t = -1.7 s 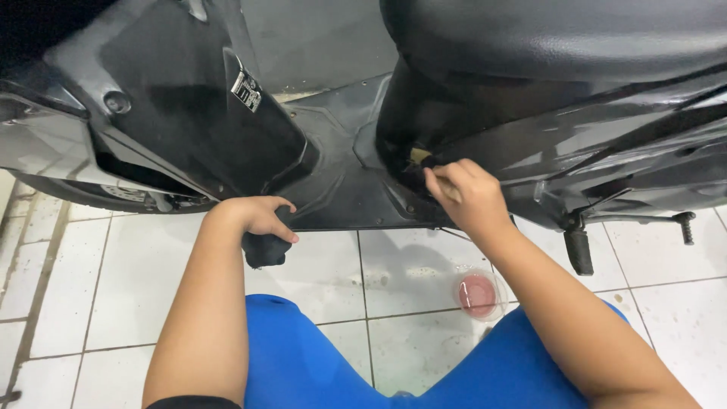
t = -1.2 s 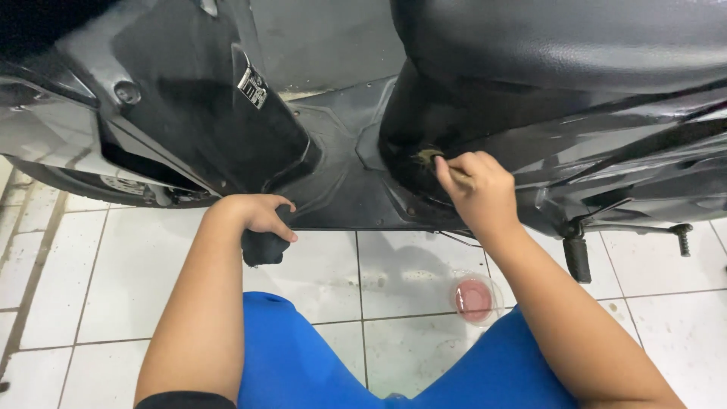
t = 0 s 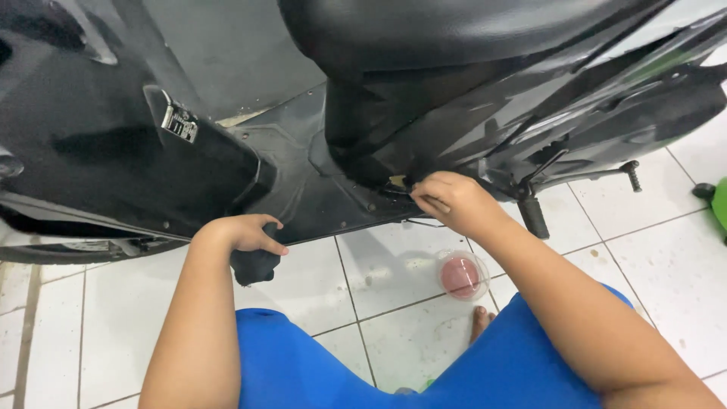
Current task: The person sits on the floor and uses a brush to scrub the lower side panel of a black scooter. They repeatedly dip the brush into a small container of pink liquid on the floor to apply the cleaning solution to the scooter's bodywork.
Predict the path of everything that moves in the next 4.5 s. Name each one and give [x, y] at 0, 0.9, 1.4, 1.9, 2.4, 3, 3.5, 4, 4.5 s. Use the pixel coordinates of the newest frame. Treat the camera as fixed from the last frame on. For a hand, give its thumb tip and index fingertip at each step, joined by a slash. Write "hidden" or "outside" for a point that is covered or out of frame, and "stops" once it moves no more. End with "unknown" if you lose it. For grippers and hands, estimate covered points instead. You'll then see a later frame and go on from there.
small wooden-handled brush: [415, 191] [467, 185] [435, 197] [410, 199] [417, 201] [452, 201] [456, 199] [421, 202] [401, 199]
black cloth: [254, 262] [267, 254] [264, 258] [259, 261] [257, 261] [260, 262] [260, 263] [256, 264] [243, 271]
left hand: [287, 250]/[276, 226] [301, 245]/[290, 220] [296, 247]/[285, 222] [293, 250]/[282, 226] [293, 250]/[280, 227] [295, 249]/[283, 225] [295, 251]/[282, 227] [291, 249]/[277, 227] [279, 254]/[263, 233]
right hand: [418, 197]/[414, 194] [455, 187]/[458, 185] [425, 201]/[426, 197] [413, 209]/[412, 208] [419, 209]/[413, 209] [452, 206]/[445, 204] [454, 209]/[447, 204] [422, 209]/[415, 204] [400, 208]/[395, 204]

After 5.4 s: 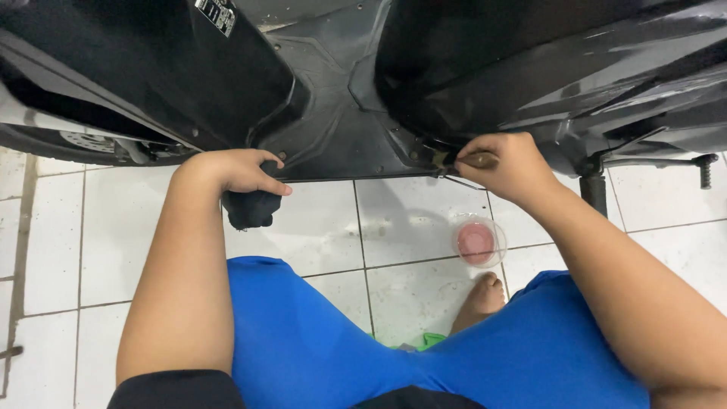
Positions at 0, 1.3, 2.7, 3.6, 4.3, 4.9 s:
small wooden-handled brush: [457, 157] [428, 137] [426, 140] [431, 147] [434, 144] [434, 123]
black cloth: [251, 207] [244, 216] [223, 210] stops
left hand: [295, 192]/[276, 166] [289, 199]/[268, 180] [270, 150]/[215, 180] [271, 155]/[215, 173] stops
right hand: [453, 169]/[459, 157] [424, 141]/[427, 135] [419, 144]/[423, 137] [424, 151]/[427, 146] [433, 147]/[434, 140] [431, 126]/[435, 117]

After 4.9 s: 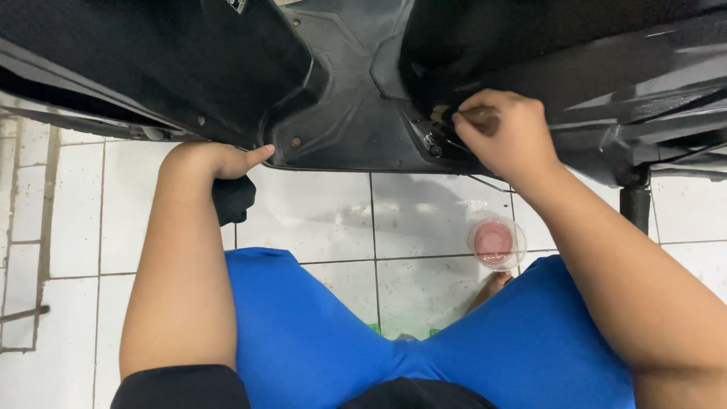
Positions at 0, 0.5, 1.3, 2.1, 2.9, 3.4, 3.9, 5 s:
small wooden-handled brush: [461, 116] [424, 157] [412, 151] [414, 150] [419, 155] [406, 161] [428, 151] [390, 171]
left hand: [285, 146]/[224, 157] [284, 149]/[225, 154] [283, 147]/[225, 156] [286, 152]/[224, 157] [284, 150]/[225, 154] [290, 151]/[227, 158] [288, 150]/[226, 159] [307, 151]/[270, 157]
right hand: [458, 119]/[462, 110] [425, 162]/[423, 150] [410, 153]/[409, 143] [412, 156]/[413, 145] [417, 161]/[414, 151] [409, 167]/[398, 164] [433, 157]/[428, 152] [395, 177]/[394, 176]

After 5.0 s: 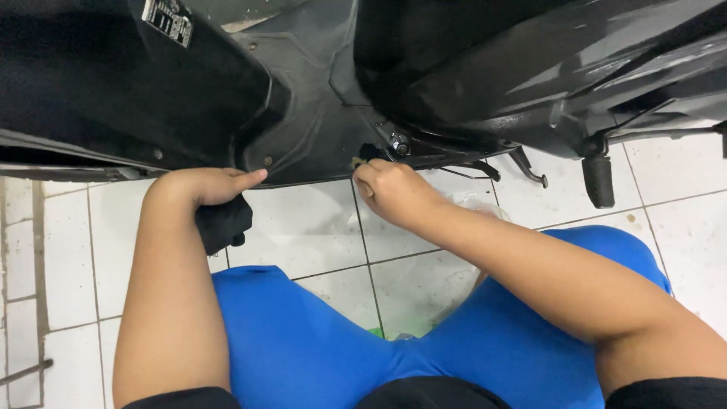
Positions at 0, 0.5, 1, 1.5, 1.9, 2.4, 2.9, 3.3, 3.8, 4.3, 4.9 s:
small wooden-handled brush: [362, 176] [441, 143] [429, 177] [506, 183] [525, 179] [516, 179] [501, 175] [500, 169] [481, 173] [425, 170] [397, 169]
black cloth: [224, 223] [238, 218] [240, 210] [262, 197] [293, 190] [286, 191] [284, 189] [284, 190] [271, 193] [235, 219] [202, 232]
left hand: [276, 169]/[244, 179] [289, 173]/[267, 176] [289, 164]/[269, 166] [316, 157]/[292, 157] [353, 157]/[322, 154] [342, 157]/[312, 154] [341, 154]/[310, 151] [341, 155]/[311, 154] [323, 158]/[297, 154] [282, 172]/[257, 174] [238, 168]/[208, 218]
right hand: [368, 181]/[368, 180] [444, 155]/[443, 150] [424, 184]/[426, 184] [496, 190]/[503, 192] [512, 179]/[516, 181] [506, 184]/[507, 182] [498, 179]/[498, 182] [491, 185]/[494, 183] [474, 177]/[477, 176] [420, 176]/[419, 168] [395, 174]/[388, 168]

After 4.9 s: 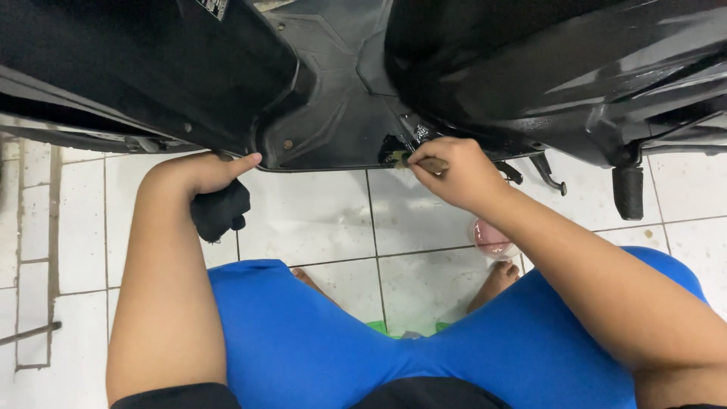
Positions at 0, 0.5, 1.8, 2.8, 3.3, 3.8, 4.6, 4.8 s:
small wooden-handled brush: [419, 162] [456, 152] [462, 148] [443, 127] [440, 129] [410, 135] [398, 180] [428, 145]
left hand: [261, 149]/[226, 197] [280, 153]/[228, 178] [282, 151]/[226, 175] [287, 162]/[243, 175] [284, 162]/[234, 177] [284, 161]/[229, 177] stops
right hand: [417, 167]/[410, 161] [456, 162]/[447, 156] [458, 158]/[453, 152] [434, 129]/[437, 124] [431, 134]/[430, 129] [414, 147]/[407, 148] [401, 184]/[388, 184] [424, 149]/[420, 142]

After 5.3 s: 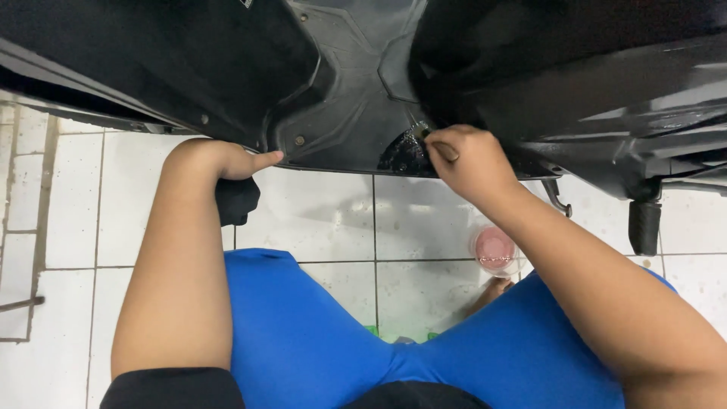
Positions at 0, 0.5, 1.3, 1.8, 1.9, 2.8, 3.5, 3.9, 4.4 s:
small wooden-handled brush: [436, 142] [438, 149] [414, 152] [424, 152] [422, 157] [419, 152] [427, 154] [432, 150] [486, 150]
black cloth: [236, 200] [234, 199] [238, 201] [238, 201] [237, 200] [238, 200] [236, 200] [235, 200] [266, 201]
left hand: [292, 154]/[231, 160] [296, 159]/[232, 165] [297, 162]/[232, 157] [299, 163]/[235, 158] [302, 161]/[234, 159] [295, 159]/[233, 156] [299, 162]/[235, 161] [296, 157]/[234, 163] [333, 155]/[302, 161]
right hand: [429, 150]/[421, 143] [431, 156]/[425, 148] [408, 157]/[407, 150] [419, 156]/[419, 150] [417, 161]/[415, 155] [414, 157]/[411, 151] [426, 155]/[424, 149] [428, 156]/[424, 149] [483, 154]/[477, 149]

